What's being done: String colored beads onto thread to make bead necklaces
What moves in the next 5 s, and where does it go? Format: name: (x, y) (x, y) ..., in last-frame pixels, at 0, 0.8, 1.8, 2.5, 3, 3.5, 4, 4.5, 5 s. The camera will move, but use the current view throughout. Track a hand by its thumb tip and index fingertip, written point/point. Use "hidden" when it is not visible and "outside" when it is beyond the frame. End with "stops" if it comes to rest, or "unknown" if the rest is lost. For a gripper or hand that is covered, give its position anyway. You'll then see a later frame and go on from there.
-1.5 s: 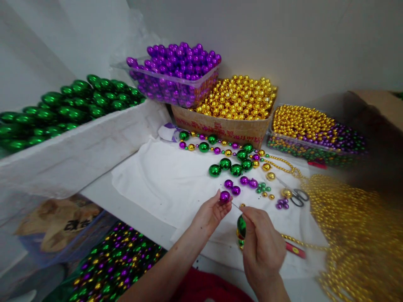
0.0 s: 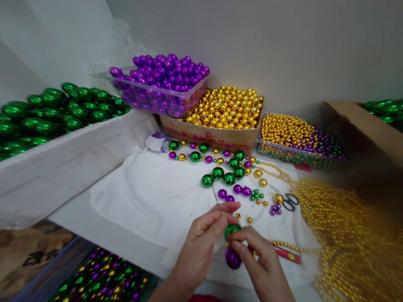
long beading needle: (217, 200) (376, 166) (276, 209) (288, 203) (255, 214) (251, 212) (238, 230) (238, 229) (235, 231)
partly strung bead necklace: (232, 232) (232, 270) (240, 257) stops
medium purple bead: (233, 258) (247, 245) (232, 236) stops
small green bead: hidden hidden hidden hidden (259, 194) (229, 206) (220, 202) (218, 202) (219, 206)
left hand: (226, 217)/(234, 224) (261, 246)/(263, 253) (249, 205)/(256, 204) (249, 205)/(253, 202) (257, 197)/(262, 196) (228, 208)/(230, 202) (219, 204)/(222, 197) (218, 204)/(219, 198) (218, 207)/(218, 200)
right hand: (236, 245)/(229, 242) (316, 219)/(315, 225) (280, 237)/(274, 240) (288, 234)/(286, 236) (266, 247)/(263, 252) (266, 242)/(260, 238) (256, 261)/(252, 257) (256, 262)/(252, 259) (249, 259)/(245, 256)

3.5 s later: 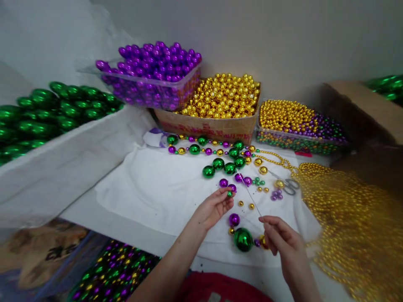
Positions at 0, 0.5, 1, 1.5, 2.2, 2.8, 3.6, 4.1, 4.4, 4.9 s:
long beading needle: (251, 198) (239, 215) (239, 214) (236, 216) (213, 193) (194, 176) (335, 153) hidden hidden hidden
partly strung bead necklace: (243, 239) (243, 239) (243, 239) (243, 239) (243, 239) (242, 240) (242, 241) (247, 240) (250, 238) (255, 240)
medium purple bead: (234, 220) (234, 220) (234, 220) (234, 220) (234, 220) (234, 220) (224, 233) (226, 233) (228, 229) (232, 234)
small green bead: (230, 194) (222, 191) (220, 191) (222, 195) (234, 217) hidden hidden hidden hidden hidden
left hand: (229, 195)/(230, 190) (220, 193)/(222, 186) (219, 192)/(219, 187) (219, 196)/(219, 189) (222, 201)/(222, 204) (227, 201)/(230, 192) (235, 221)/(235, 223) (233, 220)/(232, 222) (233, 216)/(234, 221) (236, 223)/(237, 228)
right hand: (266, 224)/(260, 220) (257, 241)/(253, 238) (257, 242)/(253, 239) (251, 239)/(247, 237) (231, 219)/(230, 204) (239, 200)/(233, 204) (287, 193)/(284, 194) (306, 189)/(304, 191) (324, 198)/(322, 200) outside

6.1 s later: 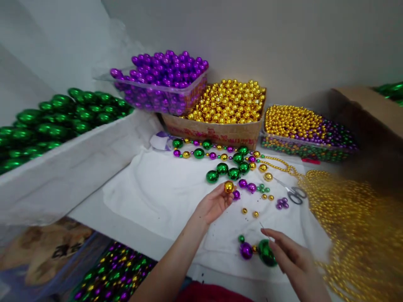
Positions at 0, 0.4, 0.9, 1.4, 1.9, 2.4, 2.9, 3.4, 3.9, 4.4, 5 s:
long beading needle: (253, 213) (242, 216) (240, 221) (239, 223) (243, 224) (249, 223) (255, 221) (246, 225) (247, 225) (243, 222) (238, 210)
medium gold bead: (229, 187) (221, 192) (220, 190) (221, 193) (229, 199) (230, 202) (228, 202) (232, 209) stops
left hand: (225, 186)/(231, 183) (216, 188)/(224, 188) (216, 189)/(222, 190) (217, 191)/(223, 191) (225, 200)/(231, 196) (226, 206)/(232, 191) (222, 203)/(226, 197) (228, 207)/(233, 208) stops
right hand: (269, 241)/(263, 232) (259, 250)/(252, 238) (259, 257)/(252, 245) (259, 257)/(251, 245) (255, 252)/(250, 242) unknown

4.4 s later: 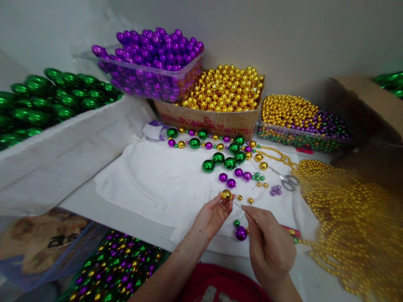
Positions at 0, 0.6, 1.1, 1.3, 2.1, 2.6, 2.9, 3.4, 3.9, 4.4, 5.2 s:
long beading needle: (238, 206) (233, 196) (202, 189) (205, 184) (235, 195) (251, 200) (246, 205) (247, 210) (247, 209) (229, 186) (247, 197)
medium gold bead: (226, 195) (227, 194) (229, 202) (237, 206) (269, 221) stops
small purple bead: hidden hidden hidden hidden (278, 187) (229, 188) (226, 187) (225, 188) (232, 193) (241, 201) (262, 221)
left hand: (222, 194)/(228, 194) (223, 193)/(230, 193) (220, 193)/(227, 190) (221, 194)/(227, 189) (276, 193)/(281, 197) (229, 190)/(230, 185) (226, 189)/(227, 184) (224, 186)/(225, 187) (232, 194)/(231, 190) (245, 206)/(242, 207) (208, 168)/(204, 162)
right hand: (250, 223)/(244, 210) (239, 209)/(231, 201) (232, 209)/(230, 192) (226, 210)/(221, 208) (293, 219)/(284, 209) (271, 220)/(264, 215) (271, 227)/(262, 223) (274, 232)/(265, 227) (264, 227)/(256, 222) (246, 216)/(242, 214) (266, 216)/(264, 216)

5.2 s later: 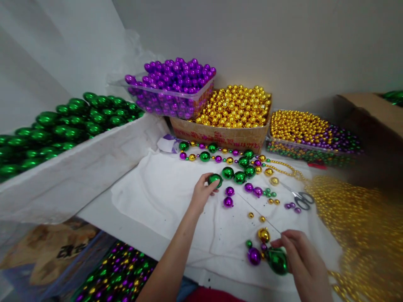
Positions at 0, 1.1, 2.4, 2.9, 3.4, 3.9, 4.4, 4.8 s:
long beading needle: (261, 215) (258, 226) (261, 229) (220, 184) (118, 189) (193, 182) (207, 183) (249, 160)
partly strung bead necklace: (278, 260) (278, 260) (278, 260) (278, 260) (283, 273) (273, 265) (282, 258) (277, 258)
large green bead: (215, 181) (230, 204) (250, 217) (250, 204) (181, 195) (220, 217) (223, 244) (236, 228)
left hand: (221, 182)/(216, 175) (225, 195)/(234, 197) (242, 207)/(249, 207) (241, 196)/(247, 193) (153, 182)/(165, 187) (208, 195)/(211, 201) (224, 196)/(226, 200) (251, 231)/(255, 219)
right hand: (284, 238)/(281, 237) (293, 252)/(294, 250) (267, 239)/(262, 234) (260, 216)/(262, 218) (210, 206)/(210, 207) (231, 227)/(226, 208) (234, 217)/(232, 224) (266, 198)/(264, 203)

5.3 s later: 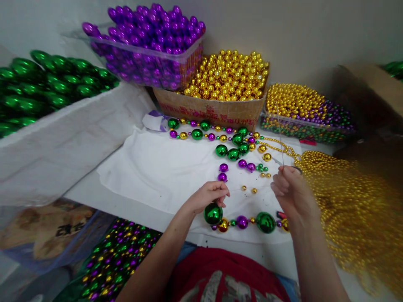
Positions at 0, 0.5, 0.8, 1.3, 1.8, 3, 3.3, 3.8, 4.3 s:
long beading needle: (281, 143) (340, 140) hidden hidden hidden (299, 178) (304, 174) (305, 183) (308, 183)
partly strung bead necklace: (265, 222) (267, 226) (268, 234) (269, 231) (275, 234) (274, 232) stops
large green bead: (213, 214) (216, 209) (220, 209) (218, 209) (220, 214) (218, 211) (224, 209) stops
left hand: (230, 193)/(228, 197) (229, 196)/(226, 198) (233, 194)/(229, 197) (229, 194)/(226, 198) (226, 195)/(224, 201) (225, 198)/(226, 200) (223, 192)/(224, 195) (249, 183)/(249, 186) (281, 177)/(284, 180)
right hand: (283, 170)/(284, 172) (294, 173)/(293, 175) (303, 173)/(304, 177) (323, 173)/(323, 177) (312, 177)/(309, 189) (298, 193)/(296, 198) (310, 197)/(307, 201) (310, 203)/(307, 206) (312, 204)/(308, 208)

